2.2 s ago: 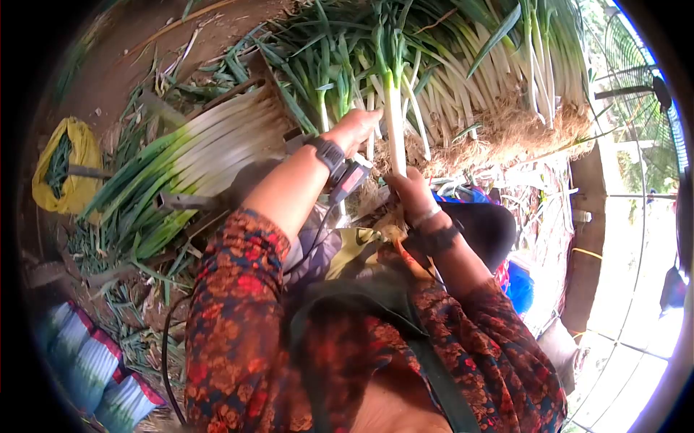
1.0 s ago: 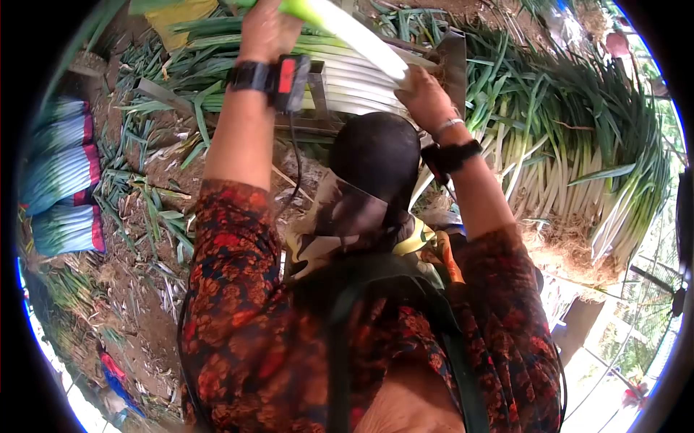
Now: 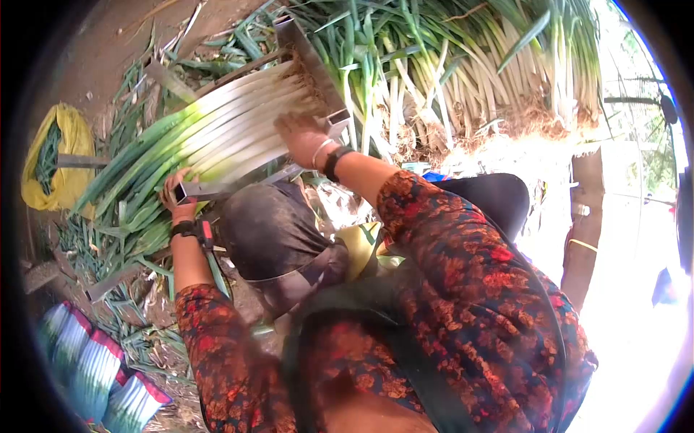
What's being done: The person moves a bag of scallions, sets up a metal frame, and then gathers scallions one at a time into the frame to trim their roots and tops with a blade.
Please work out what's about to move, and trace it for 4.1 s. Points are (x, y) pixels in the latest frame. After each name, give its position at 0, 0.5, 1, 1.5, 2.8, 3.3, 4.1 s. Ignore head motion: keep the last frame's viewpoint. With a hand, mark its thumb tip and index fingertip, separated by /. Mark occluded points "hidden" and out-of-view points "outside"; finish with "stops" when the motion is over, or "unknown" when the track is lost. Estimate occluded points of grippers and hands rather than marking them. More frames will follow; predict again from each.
small bunch of scallions: (436, 81) (436, 81) (440, 59) (399, 90) (189, 120) (199, 147) hidden
left hand: (190, 176)/(182, 167) (295, 43)/(296, 6) (399, 76)/(398, 70) (388, 69)/(383, 69) (89, 130)/(101, 114) (186, 175)/(173, 157) (166, 206)/(158, 215)
right hand: (293, 142)/(278, 129) (431, 141)/(448, 133) (436, 80)/(442, 85) (382, 132)/(378, 134) (345, 134)/(337, 112) (285, 114)/(285, 105) (286, 120)/(282, 97)

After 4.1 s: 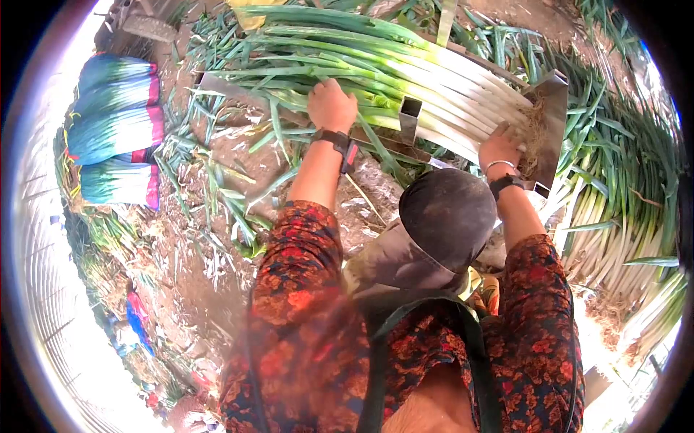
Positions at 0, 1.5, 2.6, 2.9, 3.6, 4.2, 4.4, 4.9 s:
small bunch of scallions: (534, 198) (534, 198) (534, 198) (532, 198) (581, 215) (611, 208) (603, 193) (531, 77)
left hand: (348, 91)/(333, 89) (344, 217)/(344, 211) (616, 169)/(608, 121) (592, 167)/(587, 140) (594, 184)/(587, 181) (618, 210)/(614, 200) (606, 212)/(599, 197) (535, 24)/(541, 30)
right hand: (495, 141)/(507, 123) (494, 140)/(506, 122) (479, 246)/(479, 245) (480, 225)/(484, 231) (554, 236)/(546, 226) (544, 306)/(535, 290) (557, 275)/(553, 271) (525, 236)/(545, 209)

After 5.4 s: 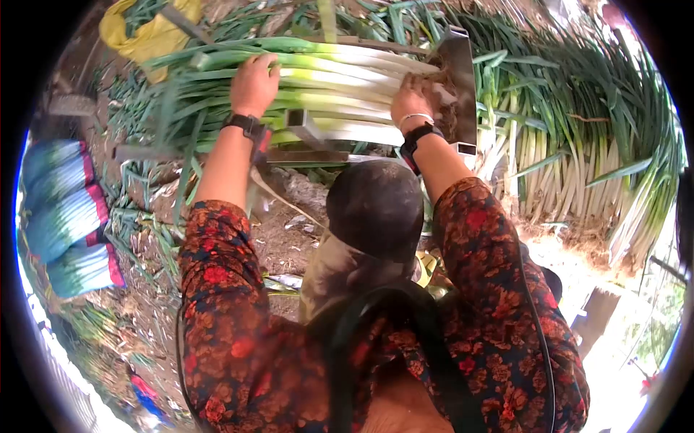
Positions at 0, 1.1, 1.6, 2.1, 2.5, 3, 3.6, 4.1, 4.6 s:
small bunch of scallions: hidden (598, 203) (590, 165) (566, 153) (541, 144) (637, 211) (595, 369) (578, 353) outside
left hand: (279, 70)/(274, 57) (563, 134)/(567, 111) (533, 152)/(531, 153) (540, 158)/(537, 160) (538, 151)/(536, 150) (538, 133)/(532, 133) (559, 187)/(546, 208) (585, 190)/(580, 189) outside
right hand: (402, 96)/(410, 74) (490, 202)/(491, 203) (508, 167)/(513, 170) (491, 168)/(494, 171) (473, 175)/(476, 180) (544, 191)/(534, 185) (539, 373)/(529, 356) (507, 363)/(524, 339) (450, 103)/(454, 65)

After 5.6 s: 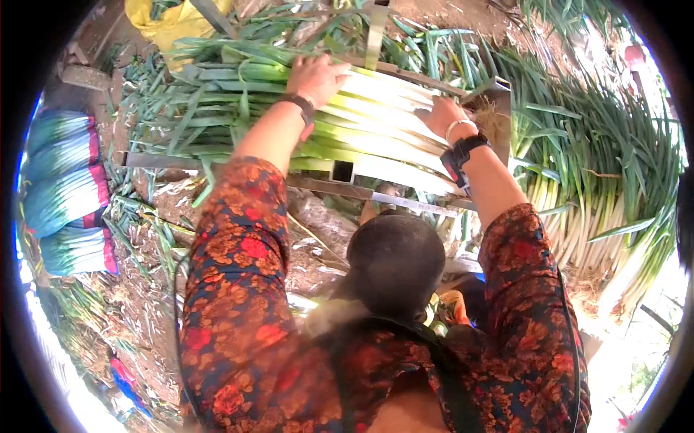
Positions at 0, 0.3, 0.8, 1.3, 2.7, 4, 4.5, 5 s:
small bunch of scallions: (352, 82) (355, 83) (336, 80) (336, 80) hidden hidden hidden hidden
scallion with white stalk and green leaves: hidden hidden hidden hidden (509, 181) (565, 212) (322, 115) hidden
left hand: (348, 79)/(348, 66) (347, 85)/(349, 67) (236, 135)/(230, 113) (313, 61)/(312, 46) (551, 246)/(552, 241) (584, 163)/(575, 164) (257, 80)/(271, 89) (307, 144)/(312, 167)
right hand: (424, 113)/(437, 104) (406, 108)/(433, 96) (406, 110)/(433, 95) (406, 109)/(434, 95) (493, 226)/(501, 224) (511, 333)/(512, 318) (439, 177)/(443, 163) (439, 186)/(440, 182)

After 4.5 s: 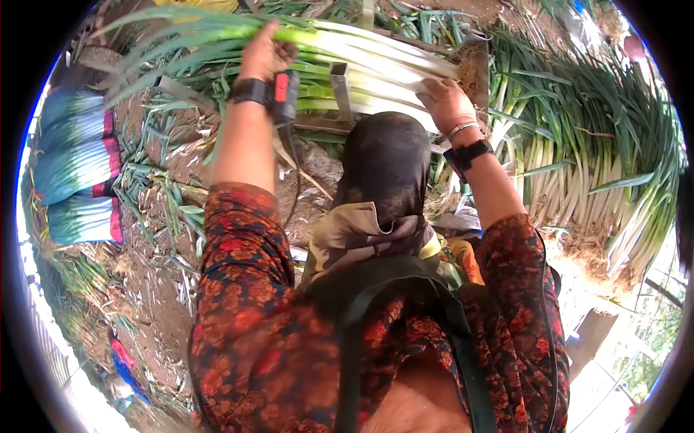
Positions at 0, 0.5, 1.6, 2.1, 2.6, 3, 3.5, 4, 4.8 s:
left hand: (277, 22)/(287, 32) (313, 83)/(316, 106) (271, 76)/(268, 72) (232, 101)/(231, 106) (244, 102)/(256, 106) (237, 59)/(217, 78) (196, 25)/(182, 29) (289, 82)/(284, 79) (523, 96)/(521, 96)
right hand: (425, 96)/(429, 88) (431, 120)/(432, 119) (427, 118)/(432, 118) (428, 119)/(433, 118) (426, 119)/(429, 119) (427, 119)/(430, 118) (427, 120)/(432, 118) (422, 126)/(429, 117) (491, 157)/(490, 158)

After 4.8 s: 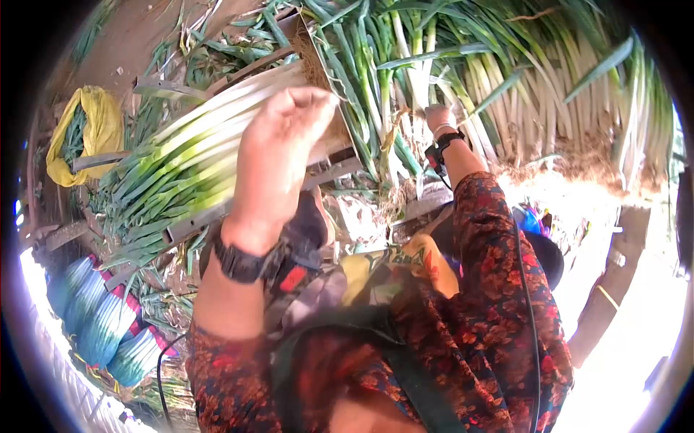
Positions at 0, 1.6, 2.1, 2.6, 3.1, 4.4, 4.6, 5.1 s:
small bunch of scallions: (416, 70) (393, 56) (336, 123) (118, 215) (186, 171) hidden hidden hidden
scallion with white stalk and green leaves: hidden hidden hidden hidden hidden (465, 101) (460, 73) (448, 42)
left hand: (329, 105)/(333, 101) (440, 91)/(448, 86) (338, 51)/(351, 58) (59, 247)/(65, 202) (163, 193)/(155, 187) (360, 101)/(362, 87) (364, 90)/(368, 85) (374, 93)/(377, 93)
right hand: (426, 114)/(427, 115) (484, 223)/(459, 215) (415, 309)/(416, 275) (310, 238)/(299, 196) (292, 142)/(286, 119) (427, 144)/(427, 143) (416, 128)/(425, 132) (420, 95)/(431, 93)

